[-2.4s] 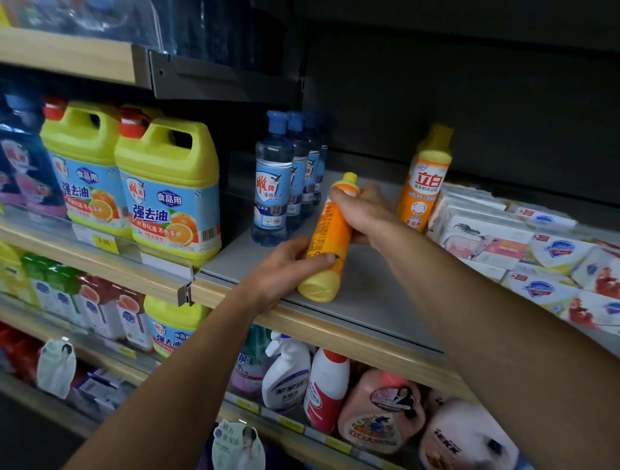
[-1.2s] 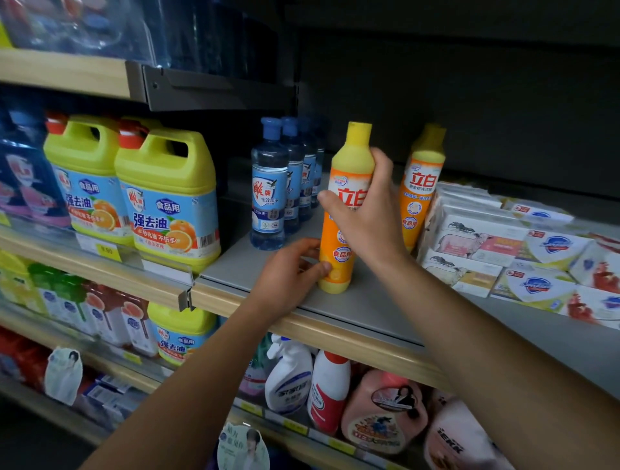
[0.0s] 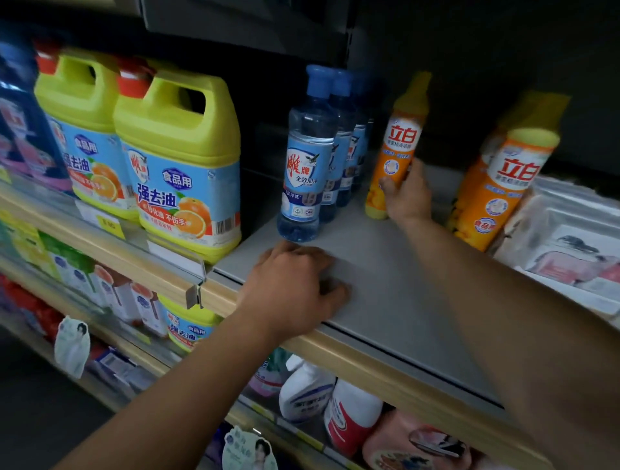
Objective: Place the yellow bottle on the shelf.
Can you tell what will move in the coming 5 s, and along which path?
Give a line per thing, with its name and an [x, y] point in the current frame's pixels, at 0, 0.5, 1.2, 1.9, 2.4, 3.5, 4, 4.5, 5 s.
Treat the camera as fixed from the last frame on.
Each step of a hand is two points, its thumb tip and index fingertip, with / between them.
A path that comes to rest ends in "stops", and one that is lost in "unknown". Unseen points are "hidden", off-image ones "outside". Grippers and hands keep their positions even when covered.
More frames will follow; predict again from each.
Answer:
yellow dish soap bottle with orange label: [398, 147] [391, 138] [412, 130] stops
yellow dish soap bottle with orange label: [510, 176] [510, 176] [510, 176] [505, 186] [480, 192] [446, 286] [469, 267] [473, 235] [475, 238]
left hand: [347, 282]/[333, 264] [349, 281]/[334, 256] [346, 282]/[333, 259] [349, 282]/[336, 256] [354, 282]/[336, 252] [525, 328]/[488, 326] [525, 304]/[516, 304] [501, 303]/[461, 288] [502, 307]/[476, 263]
right hand: [381, 176]/[403, 160] [381, 165]/[396, 158] [376, 188]/[395, 181] [514, 135]/[531, 137] [503, 111]/[507, 73] [472, 149]/[465, 158] [516, 112]/[466, 149] [527, 109]/[508, 125] [508, 110]/[496, 115]

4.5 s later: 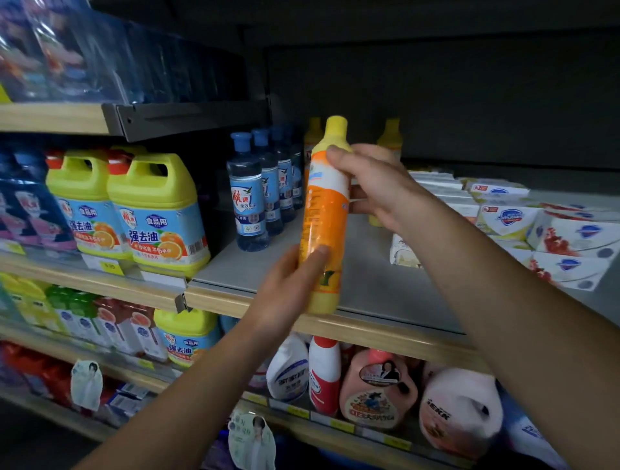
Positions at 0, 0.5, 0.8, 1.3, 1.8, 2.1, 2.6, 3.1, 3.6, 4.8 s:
yellow dish soap bottle with orange label: [326, 215] [329, 217] [320, 206] [304, 207] [296, 193] [304, 180] [305, 170] stops
yellow dish soap bottle with orange label: [389, 145] [389, 145] [389, 145] [389, 145] [389, 145] [389, 145] [389, 145] [389, 145] [389, 145] [418, 154]
left hand: [325, 242]/[330, 247] [339, 248]/[339, 232] [336, 248]/[318, 222] [313, 244]/[299, 217] [308, 234]/[289, 210] [314, 213]/[298, 195] [312, 201]/[298, 187] [312, 202]/[294, 191] [315, 208]/[294, 198] [385, 183]/[371, 172]
right hand: [325, 148]/[329, 155] [314, 151]/[314, 153] [311, 165]/[325, 139] [325, 209]/[334, 188] [330, 260]/[335, 246] stops

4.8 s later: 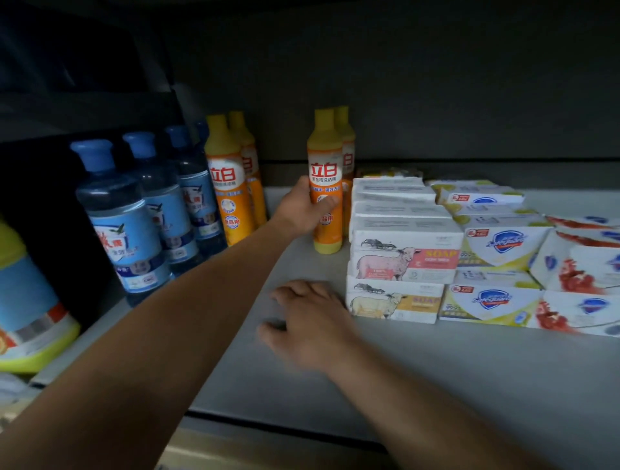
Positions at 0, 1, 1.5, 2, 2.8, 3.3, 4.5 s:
yellow dish soap bottle with orange label: [325, 181] [215, 263] [187, 259] [208, 256] [245, 272] [224, 275] [216, 246]
left hand: [336, 194]/[318, 180] [277, 326]/[267, 272] [234, 302]/[244, 272] [250, 303]/[220, 273] [260, 315]/[227, 268] [197, 273]/[245, 286] [262, 319]/[243, 268]
right hand: [261, 321]/[271, 288] [257, 254]/[269, 221] [245, 208]/[248, 204] [247, 219]/[278, 201] [256, 225]/[295, 214] [261, 232]/[267, 219] [220, 258]/[255, 192]

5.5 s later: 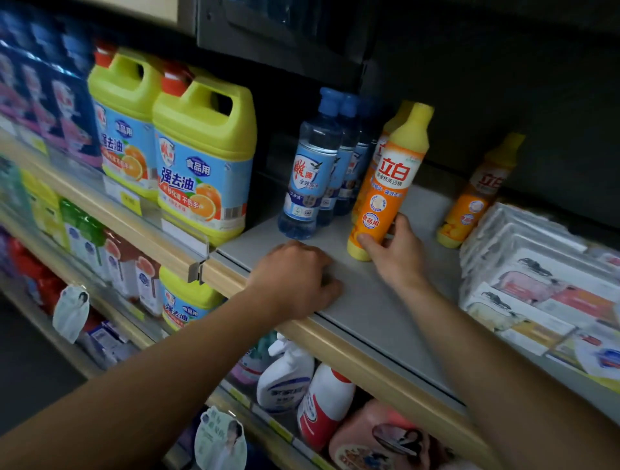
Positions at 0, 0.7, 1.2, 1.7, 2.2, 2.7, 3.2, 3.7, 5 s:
yellow dish soap bottle with orange label: [389, 183] [365, 168] [367, 168] [383, 165] stops
yellow dish soap bottle with orange label: [480, 191] [480, 191] [480, 191] [480, 191] [476, 195] [458, 197] [451, 250] [460, 285] [451, 230]
left hand: [339, 278]/[324, 270] [338, 276]/[325, 267] [338, 276]/[326, 265] [395, 271]/[386, 254] [400, 272]/[388, 260] [404, 270]/[392, 241] [519, 266]/[481, 275] [571, 291]/[553, 330] [464, 290]/[424, 255]
right hand: [356, 235]/[379, 218] [343, 216]/[360, 208] [353, 210]/[369, 204] [473, 152]/[479, 150] [481, 156]/[510, 127] [486, 147]/[488, 127] [484, 111]/[471, 135] [434, 190]/[429, 217] [480, 129]/[490, 157]

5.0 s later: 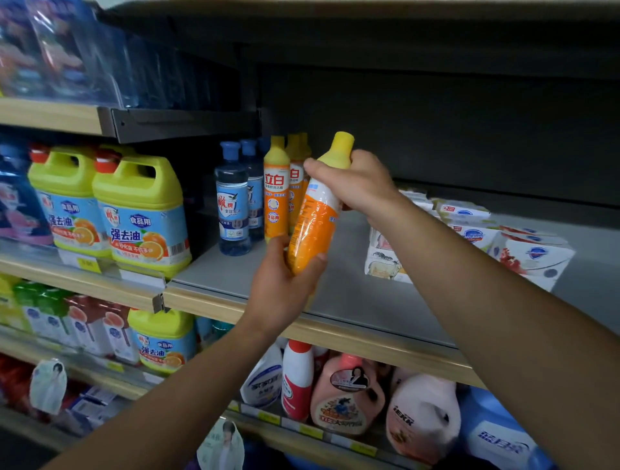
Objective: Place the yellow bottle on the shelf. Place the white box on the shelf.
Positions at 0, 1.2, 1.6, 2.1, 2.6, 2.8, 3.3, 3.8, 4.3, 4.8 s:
yellow dish soap bottle with orange label: [316, 218] [313, 226] [312, 224] [285, 206] [269, 197] [268, 195] [265, 194] stops
white and pink soap box with sheep picture: [385, 239] [385, 239] [385, 239] [385, 239] [385, 239] [385, 239] [385, 239] [385, 239] [385, 239] [405, 231]
left hand: [323, 250]/[301, 237] [325, 272]/[312, 246] [279, 282]/[268, 257] [244, 283]/[240, 277] [242, 283]/[240, 279] [243, 281]/[240, 276] [243, 282]/[242, 274] [243, 281]/[242, 272] [285, 274]/[279, 261] [333, 270]/[327, 258]
right hand: [305, 157]/[324, 169] [295, 202]/[315, 170] [297, 256]/[321, 218] [277, 255]/[292, 234] [261, 256]/[277, 241] [261, 254]/[275, 242] [259, 251]/[274, 242] [260, 251]/[278, 240] [376, 230]/[388, 207] [397, 242]/[412, 216]

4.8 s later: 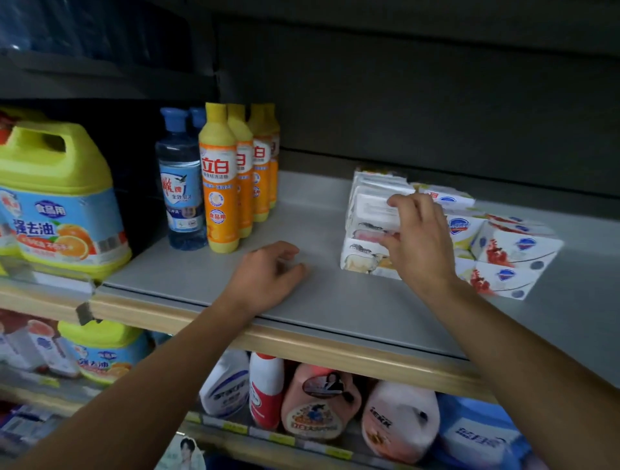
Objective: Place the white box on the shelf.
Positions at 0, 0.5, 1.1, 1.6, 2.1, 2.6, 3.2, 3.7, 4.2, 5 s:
white and pink soap box with sheep picture: [387, 221] [276, 258] [283, 250] [282, 253] [281, 252] [288, 261] [289, 263] [296, 207] [295, 201] [290, 194]
left hand: [304, 266]/[298, 251] [264, 246]/[269, 249] [246, 226]/[259, 247] [251, 224]/[261, 243] [253, 254]/[260, 234] [263, 252]/[271, 243] [246, 278]/[241, 260] [247, 272]/[236, 266] [246, 271]/[240, 262] [246, 272]/[240, 262]
right hand: [377, 233]/[394, 203] [284, 283]/[290, 231] [305, 243]/[299, 257] [302, 260]/[306, 233] [303, 269]/[306, 236] [312, 258]/[313, 235] [298, 266]/[287, 238] [298, 209]/[300, 186] [302, 198]/[303, 185] [286, 200]/[301, 185]

